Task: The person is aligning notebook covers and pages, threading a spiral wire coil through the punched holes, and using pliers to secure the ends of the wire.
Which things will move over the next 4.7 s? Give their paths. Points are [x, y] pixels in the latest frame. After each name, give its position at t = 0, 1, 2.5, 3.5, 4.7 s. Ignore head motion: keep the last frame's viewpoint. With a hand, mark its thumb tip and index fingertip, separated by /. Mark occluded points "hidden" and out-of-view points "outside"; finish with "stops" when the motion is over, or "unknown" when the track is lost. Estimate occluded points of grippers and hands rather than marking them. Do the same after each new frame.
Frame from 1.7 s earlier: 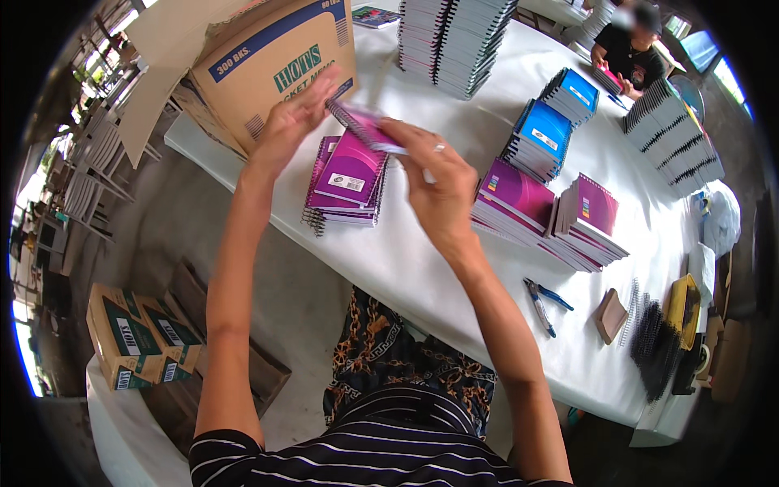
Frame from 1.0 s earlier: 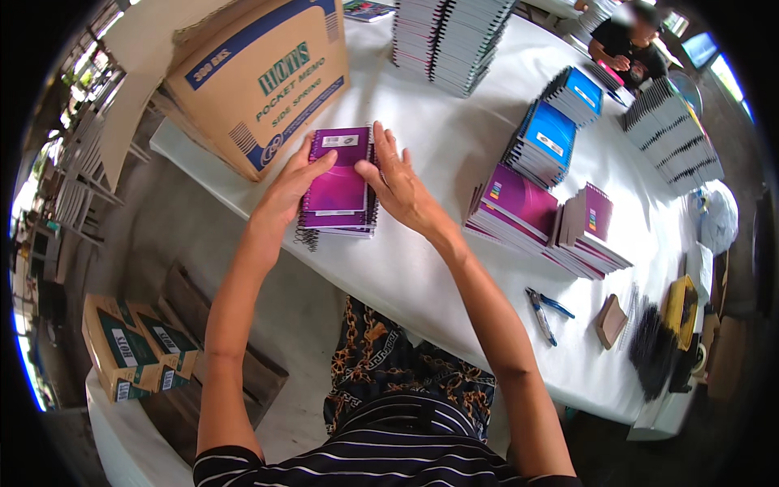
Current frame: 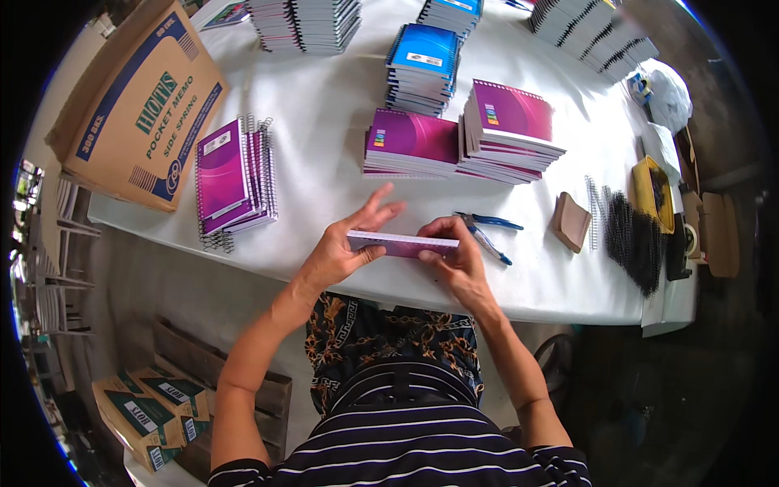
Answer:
purple notebook: [403, 245] [423, 247] [401, 253] [399, 256] [400, 264]
black spiral wire coil: hidden [604, 201] [470, 266] [463, 280] [460, 267]
brown rectangular pad: [570, 222] [570, 222] [570, 222] [453, 258] [530, 211]
left hand: [389, 253]/[391, 191] [425, 257]/[437, 211] [431, 269]/[444, 236] [404, 267]/[429, 204] [401, 287]/[440, 217]
right hand: [420, 255]/[431, 231] [602, 180]/[602, 179] [460, 263]/[461, 246] [475, 276]/[429, 238] [518, 239]/[525, 197]

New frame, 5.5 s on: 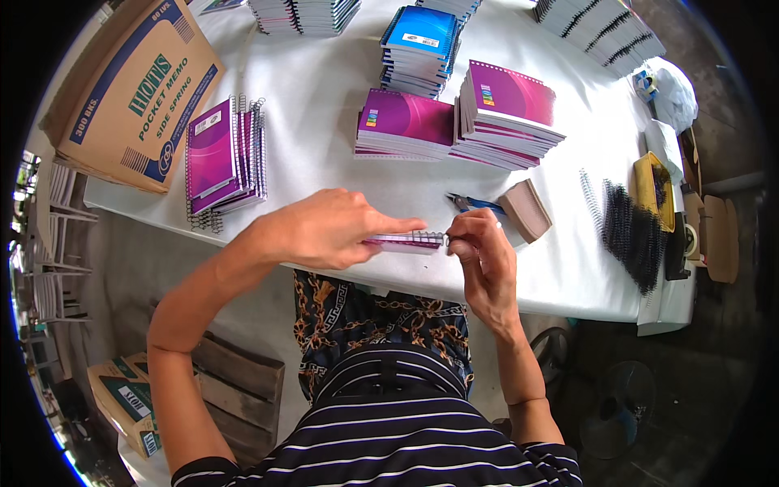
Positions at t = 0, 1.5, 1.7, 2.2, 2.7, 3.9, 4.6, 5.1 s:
purple notebook: [389, 242] [383, 232] [380, 241] [376, 239] [367, 232] [375, 244] [367, 237] [382, 245]
black spiral wire coil: [436, 240] [432, 234] [443, 251] [450, 247] [437, 246] [443, 236] [440, 240] [446, 273]
brown rectangular pad: [526, 211] [526, 211] [513, 209] [527, 206] [431, 230] [441, 189] stops
left hand: [374, 264]/[423, 220] [392, 245]/[405, 214] [383, 255]/[412, 227] [378, 253]/[401, 210] [378, 244]/[390, 192] [385, 230]/[387, 204] [384, 229]/[396, 191] [364, 246]/[395, 212]
right hand: [446, 244]/[451, 236] [417, 234]/[416, 221] [520, 225]/[498, 204] [539, 249]/[518, 191] [446, 246]/[415, 217] [400, 232]/[401, 218] [396, 242]/[398, 227] [452, 229]/[452, 186]

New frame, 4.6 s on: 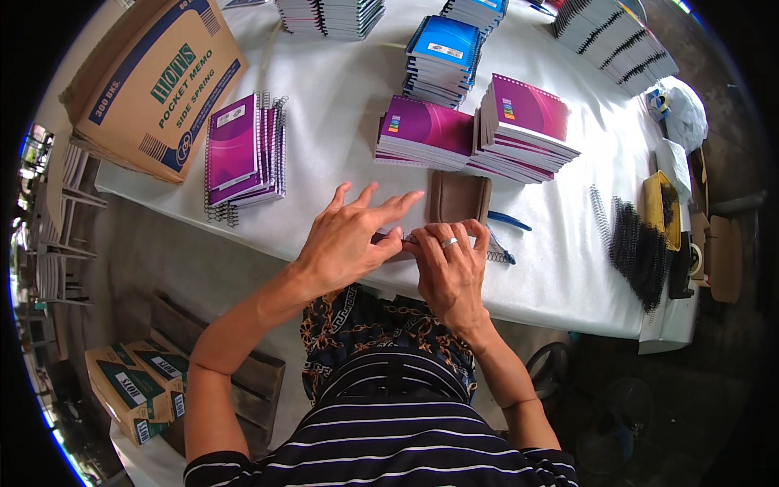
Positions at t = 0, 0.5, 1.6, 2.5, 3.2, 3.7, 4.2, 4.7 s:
purple notebook: [385, 240] [399, 249] [403, 236] [416, 239] [415, 238] [418, 227] [399, 214] [239, 118]
black spiral wire coil: [456, 247] [460, 280] [447, 254] [427, 233] [427, 234] [425, 209] [418, 200] [260, 102]
brown rectangular pad: [459, 198] [458, 202] [425, 229] [479, 226] [586, 241] stops
blue-handled pliers: [500, 233] [500, 233] [500, 233] [500, 233] [500, 233] [502, 228] [414, 250] [477, 212]
left hand: [403, 233]/[416, 196] [380, 248]/[413, 217] [392, 237]/[373, 159] [388, 243]/[393, 181] [400, 251]/[414, 211] [406, 230]/[406, 187] [404, 229]/[407, 183] [269, 162]/[256, 119]
right hand: [413, 246]/[416, 232] [467, 238]/[469, 196] [460, 247]/[431, 218] [499, 256]/[487, 216] [460, 234]/[470, 212] [487, 244]/[497, 213] [414, 272]/[418, 239] [476, 221]/[477, 203]

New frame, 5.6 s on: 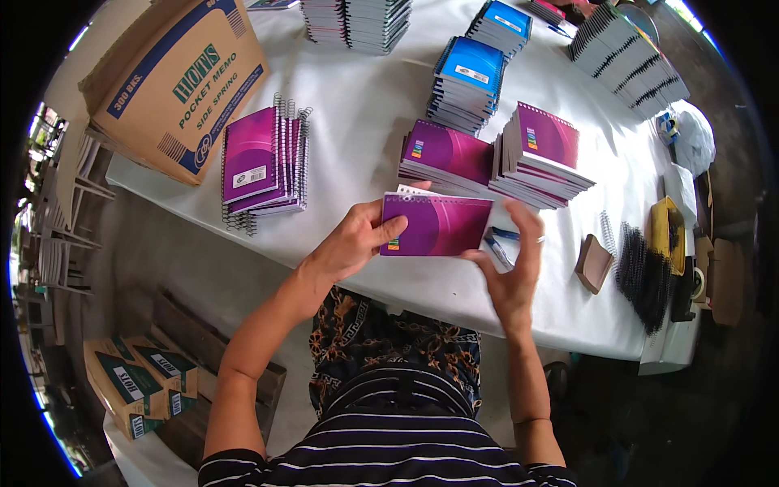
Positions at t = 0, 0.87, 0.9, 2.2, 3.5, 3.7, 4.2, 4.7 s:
purple notebook: [435, 225] [443, 256] [444, 257] [438, 256] [421, 247] [419, 247] [416, 248] [418, 266]
black spiral wire coil: hidden hidden hidden [613, 247] [502, 268] [508, 273] [511, 271] [476, 305]
left hand: [412, 223]/[425, 196] [449, 261]/[481, 230] [449, 260]/[482, 230] [438, 259]/[466, 221] [453, 258]/[480, 221] [458, 263]/[481, 228] [456, 265]/[481, 235] [443, 294]/[469, 271]
right hand: [461, 250]/[507, 205] [607, 237]/[608, 237] [609, 240]/[608, 243] [607, 248]/[612, 236] [487, 266]/[488, 254] [483, 268]/[493, 255] [477, 265]/[487, 251] [577, 295]/[580, 254]

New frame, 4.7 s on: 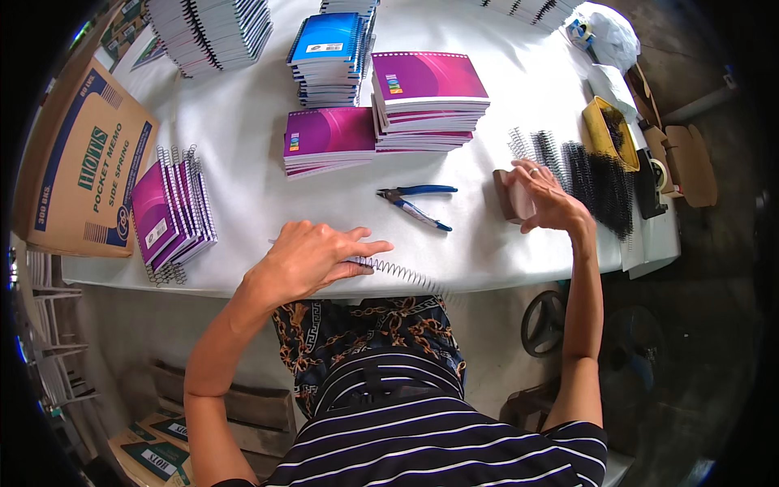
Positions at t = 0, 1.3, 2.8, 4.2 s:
purple notebook: [331, 256] [318, 266] [336, 249] [319, 205]
black spiral wire coil: [404, 274] [387, 269] [360, 248] [334, 202]
brown rectangular pad: [514, 196] [369, 249] [321, 232] [501, 183]
blue-handled pliers: [416, 202] [416, 202] hidden [341, 259]
left hand: [366, 274]/[385, 243] [336, 275]/[340, 215] [323, 254]/[274, 180] [310, 241]/[301, 189]
right hand: [523, 226]/[510, 184] [405, 248]/[361, 237] [333, 232]/[323, 220] [347, 281]/[332, 246]

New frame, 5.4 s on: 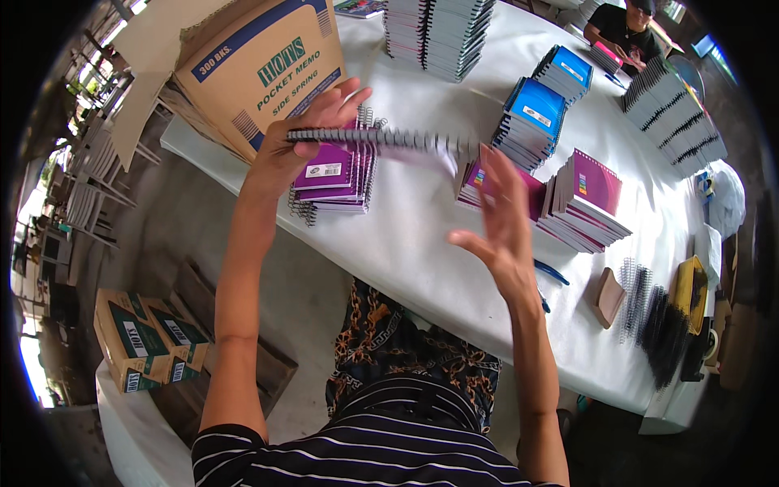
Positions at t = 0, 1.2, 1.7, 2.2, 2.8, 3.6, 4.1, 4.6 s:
purple notebook: [371, 144] [344, 152] stops
purple notebook: [506, 186] [517, 187] [476, 257] [482, 276] [490, 284] [476, 274] stops
black spiral wire coil: hidden hidden hidden hidden [631, 281] [536, 301] [533, 302] [523, 303]
left hand: [296, 156]/[334, 87] [311, 138]/[302, 103] [464, 229]/[483, 220] [490, 290]/[490, 197] [495, 299]/[524, 259] [497, 292]/[526, 256] [504, 298]/[530, 266] [500, 301]/[519, 274]
right hand: [445, 224]/[487, 154] [500, 209]/[508, 171] [476, 300]/[514, 233] [478, 287]/[485, 277] [619, 274]/[626, 276] [519, 304]/[518, 291] [519, 306]/[529, 292] [512, 314]/[519, 296]

